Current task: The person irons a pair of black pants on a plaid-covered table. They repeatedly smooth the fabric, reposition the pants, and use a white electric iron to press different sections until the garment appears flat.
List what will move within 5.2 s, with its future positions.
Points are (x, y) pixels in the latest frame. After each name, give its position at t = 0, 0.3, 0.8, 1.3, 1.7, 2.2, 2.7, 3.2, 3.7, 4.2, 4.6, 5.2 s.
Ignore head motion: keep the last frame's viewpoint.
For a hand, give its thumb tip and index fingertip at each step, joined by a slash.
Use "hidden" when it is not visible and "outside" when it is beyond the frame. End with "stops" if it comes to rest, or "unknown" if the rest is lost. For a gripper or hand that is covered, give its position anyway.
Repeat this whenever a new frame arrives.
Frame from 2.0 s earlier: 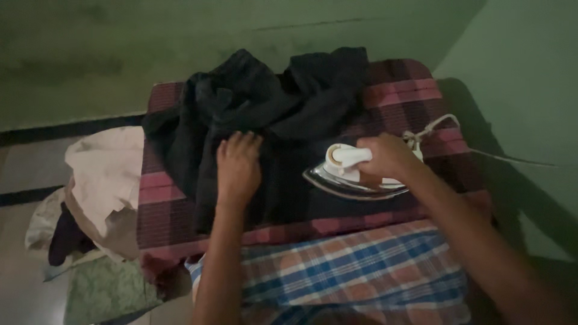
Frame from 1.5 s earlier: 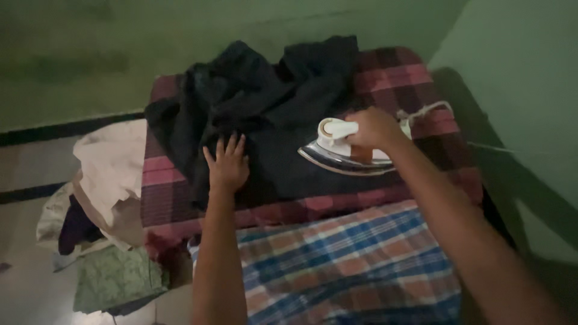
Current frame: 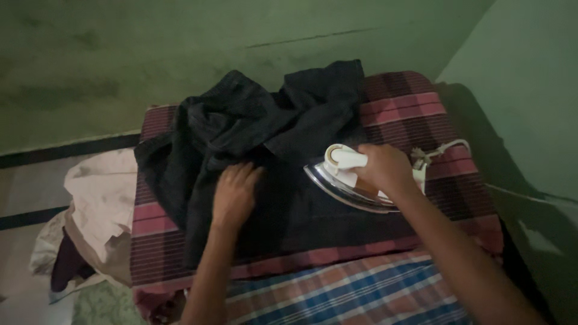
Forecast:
white electric iron: (363, 181) (348, 191) (308, 184) (291, 201) (336, 215) (368, 200) (389, 183) (373, 200) (313, 187) (325, 220) (400, 205) (400, 180)
left hand: (249, 184)/(258, 167) (216, 191)/(221, 171) (206, 197)/(207, 182) (203, 197)/(201, 177) (199, 197)/(188, 169) (198, 186)/(197, 175) (212, 181)/(213, 170) (192, 178)/(193, 169) (197, 178)/(199, 168) (200, 175)/(200, 164) (202, 176)/(202, 166) (204, 177)/(203, 167)
right hand: (347, 169)/(358, 156) (343, 182)/(346, 172) (303, 175)/(307, 167) (292, 197)/(289, 187) (350, 224)/(340, 211) (368, 199)/(369, 178) (386, 162)/(393, 157) (368, 189)/(374, 181) (310, 176)/(313, 167) (339, 223)/(328, 214) (409, 206)/(406, 196) (401, 157)/(411, 158)

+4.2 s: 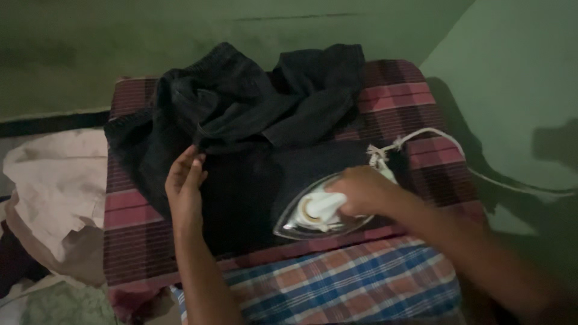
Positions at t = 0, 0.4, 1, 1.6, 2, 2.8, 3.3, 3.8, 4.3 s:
white electric iron: (332, 206) (403, 191) (405, 166) (408, 122) (415, 78) (419, 89) stops
black pants: (251, 146) (251, 146) (251, 146) (251, 146) (251, 146) (251, 146) (251, 146) (288, 153) (293, 155)
left hand: (197, 159)/(195, 148) (198, 161)/(196, 149) (201, 161)/(197, 151) (288, 172)/(286, 159) (320, 193)/(304, 166) (321, 190)/(304, 162) (306, 194)/(303, 175) (257, 250)/(234, 199) (270, 222)/(269, 207)
right hand: (344, 210)/(332, 200) (409, 192)/(406, 182) (402, 144)/(411, 145) (422, 115)/(439, 108) (433, 82)/(445, 72) (407, 123)/(434, 115) (328, 157)/(336, 134) (425, 152)/(427, 137) (339, 227)/(326, 186)

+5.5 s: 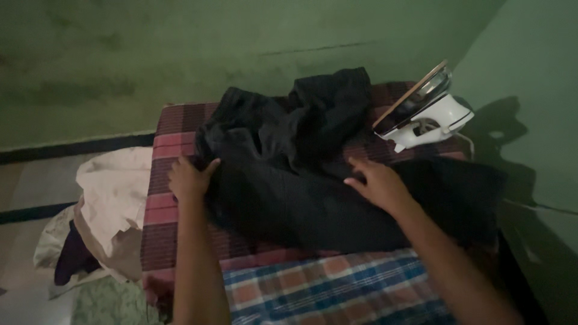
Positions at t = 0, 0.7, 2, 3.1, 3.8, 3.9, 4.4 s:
white electric iron: (425, 114) (425, 114) (362, 127) (329, 201) (292, 190) (290, 195) (267, 192)
black pants: (312, 172) (292, 165) stops
left hand: (221, 163)/(179, 154) (306, 173)/(312, 151) (228, 189)/(217, 174) (169, 195)/(171, 200) (174, 193)/(173, 197) stops
right hand: (348, 180)/(353, 160) (352, 203)/(344, 183) (380, 124)/(389, 100) (329, 191)/(327, 181) (292, 176)/(287, 165) (293, 186)/(283, 173) (264, 181)/(262, 174)

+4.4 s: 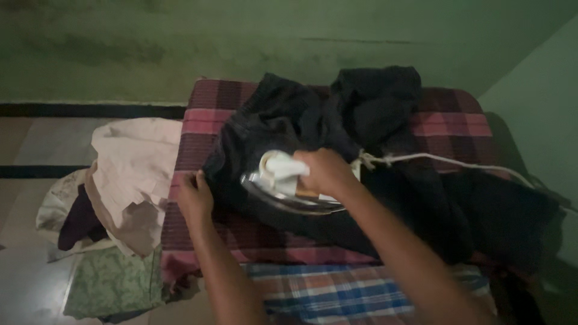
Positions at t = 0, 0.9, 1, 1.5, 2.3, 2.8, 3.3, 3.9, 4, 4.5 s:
white electric iron: (298, 184) (282, 179) (293, 187) (345, 222) (353, 223) (364, 194) (342, 179) (364, 195) (364, 200) (370, 189)
left hand: (200, 171)/(197, 176) (206, 168)/(201, 171) (202, 168)/(198, 170) (185, 166)/(184, 168) (197, 156)/(209, 140) (278, 158)/(273, 147) (276, 151)/(251, 136) (258, 153)/(238, 135) (262, 153)/(241, 135) (272, 155)/(251, 133)
right hand: (297, 172)/(296, 165) (285, 173)/(277, 162) (296, 184)/(290, 173) (351, 216)/(340, 203) (359, 214)/(355, 204) (368, 183)/(370, 164) (345, 167)/(347, 156) (363, 187)/(362, 171) (365, 191)/(365, 183) (383, 184)/(386, 171)

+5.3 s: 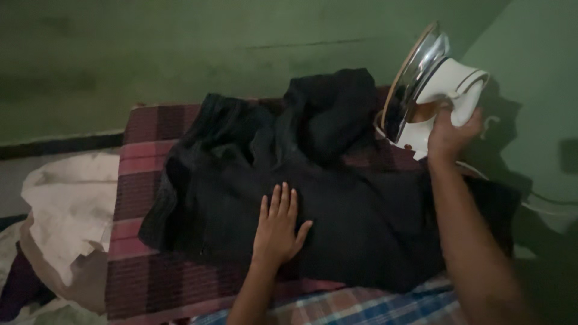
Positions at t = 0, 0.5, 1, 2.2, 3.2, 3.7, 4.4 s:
white electric iron: (426, 95) (437, 103) (433, 117) stops
black pants: (312, 190) (312, 190) (312, 190) (317, 210) (337, 237) (320, 240) (363, 264)
left hand: (311, 220)/(291, 189) (311, 220)/(291, 189) (311, 218)/(293, 189) (171, 204)/(173, 202) (153, 237)/(119, 202) (107, 226)/(44, 212) (300, 264)/(305, 247)
right hand: (446, 103)/(458, 100) (438, 123)/(451, 118) (413, 153)/(421, 147) (339, 220)/(336, 203) (362, 184)/(342, 169) (380, 205)/(379, 193) (365, 221)/(363, 202)

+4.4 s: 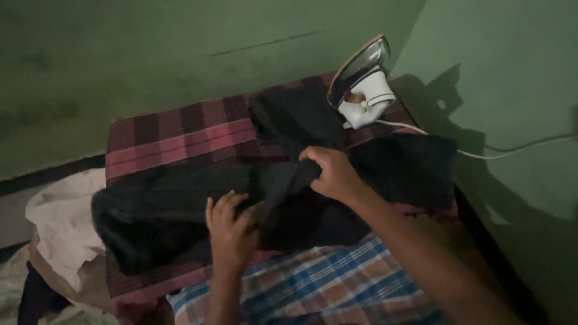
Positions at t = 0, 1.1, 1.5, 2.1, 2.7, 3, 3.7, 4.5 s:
black pants: (280, 190) (255, 226) (242, 213) (247, 213) (241, 208) (238, 213) (242, 213) (253, 213)
left hand: (258, 218)/(257, 201) (100, 216)/(107, 223) (56, 175)/(62, 172) (175, 177)/(157, 173) (379, 196)/(355, 171) (352, 169)/(348, 163) (357, 159)/(374, 139) (387, 171)/(389, 162)
right hand: (309, 174)/(302, 157) (361, 194)/(358, 180) (384, 181)/(379, 170) (391, 174)/(384, 165) (406, 191)/(397, 173) (400, 179)/(393, 171) (416, 177)/(417, 168) (421, 162)/(405, 144)

